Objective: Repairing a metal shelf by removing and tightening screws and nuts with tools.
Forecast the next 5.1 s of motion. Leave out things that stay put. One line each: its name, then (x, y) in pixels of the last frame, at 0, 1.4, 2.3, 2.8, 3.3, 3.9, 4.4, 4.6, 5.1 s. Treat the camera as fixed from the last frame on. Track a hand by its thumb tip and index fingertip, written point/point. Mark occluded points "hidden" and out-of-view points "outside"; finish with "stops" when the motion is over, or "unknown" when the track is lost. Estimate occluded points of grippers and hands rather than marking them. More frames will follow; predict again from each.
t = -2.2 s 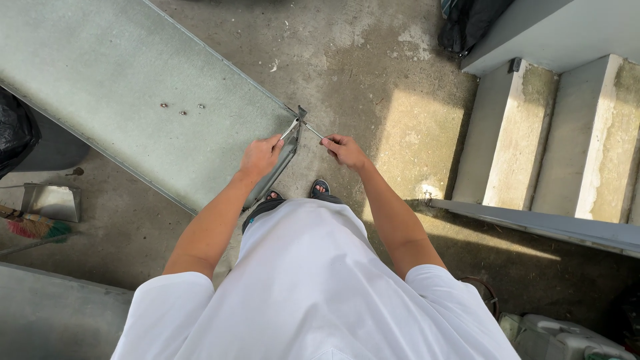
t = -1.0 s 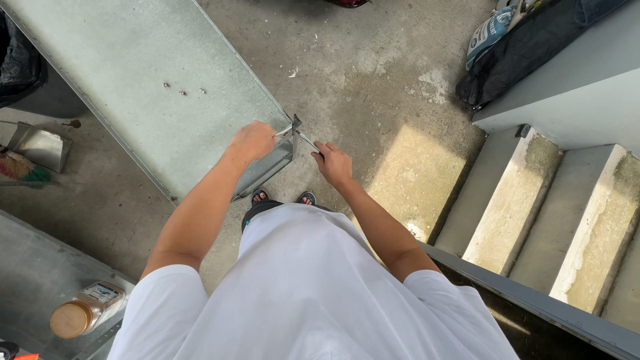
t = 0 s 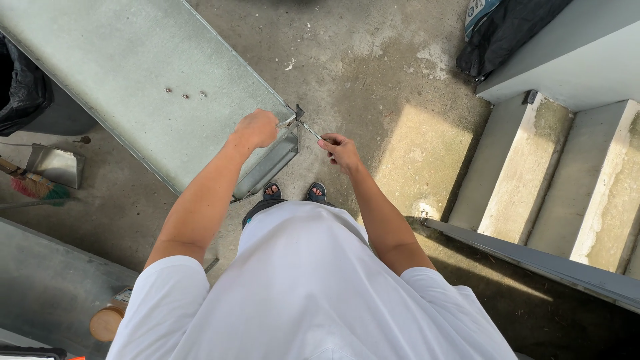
silver wrench: (283, 123) (291, 127) (291, 128) (290, 131) (293, 130) (287, 128) (288, 124) (290, 122) (297, 121)
black-handled screwdriver: (320, 138) (331, 145) (338, 140) (337, 138) (334, 140) (337, 140) (327, 145) stops
left hand: (274, 130)/(273, 132) (283, 135)/(280, 139) (284, 135)/(284, 139) (283, 138)/(284, 141) (281, 142)/(284, 139) (277, 139)/(282, 136) (280, 130)/(281, 132) (282, 128)/(281, 129) (278, 123)/(279, 122)
right hand: (319, 140)/(321, 138) (339, 139)/(333, 144) (338, 141)/(340, 135) (337, 139)/(339, 135) (331, 145)/(335, 142) (335, 144)/(335, 147) (327, 150)/(327, 149) (327, 148)/(327, 147) (325, 146)/(323, 150)

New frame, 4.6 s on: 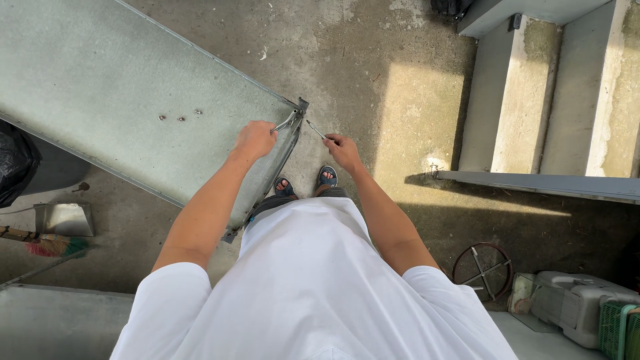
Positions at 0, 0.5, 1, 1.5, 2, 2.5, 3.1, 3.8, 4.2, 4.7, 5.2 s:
silver wrench: (282, 125) (289, 122) (287, 136) (290, 136) (287, 135) (284, 137) (287, 137) (288, 137) (290, 137) (284, 135) (285, 133)
left hand: (276, 133)/(275, 133) (270, 129)/(271, 127) (280, 149)/(278, 150) (283, 147)/(279, 147) (281, 148)/(280, 146) (280, 148)/(278, 147) (281, 149)/(279, 149) (283, 149)/(280, 149) (282, 148)/(280, 149) (277, 144)/(275, 145) (280, 143)/(277, 145)

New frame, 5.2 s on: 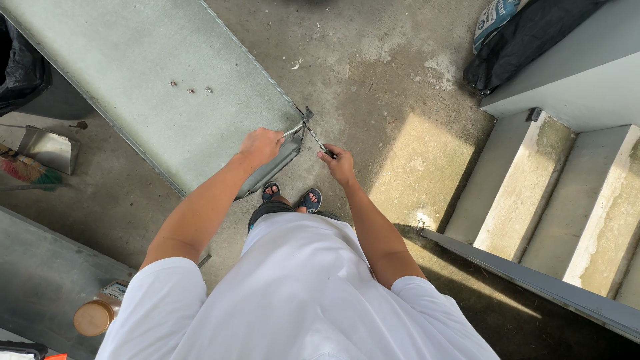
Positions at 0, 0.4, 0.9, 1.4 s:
silver wrench: (289, 133) (292, 135) (293, 139) (308, 145)
black-handled screwdriver: (322, 146) (325, 147) (327, 154) (336, 161)
left hand: (281, 141)/(278, 143) (285, 142)/(279, 147) (285, 145)/(281, 146) (299, 153)/(293, 155)
right hand: (320, 150)/(325, 142) (324, 151)/(329, 146) (324, 161)/(328, 155) (337, 162)/(333, 165)

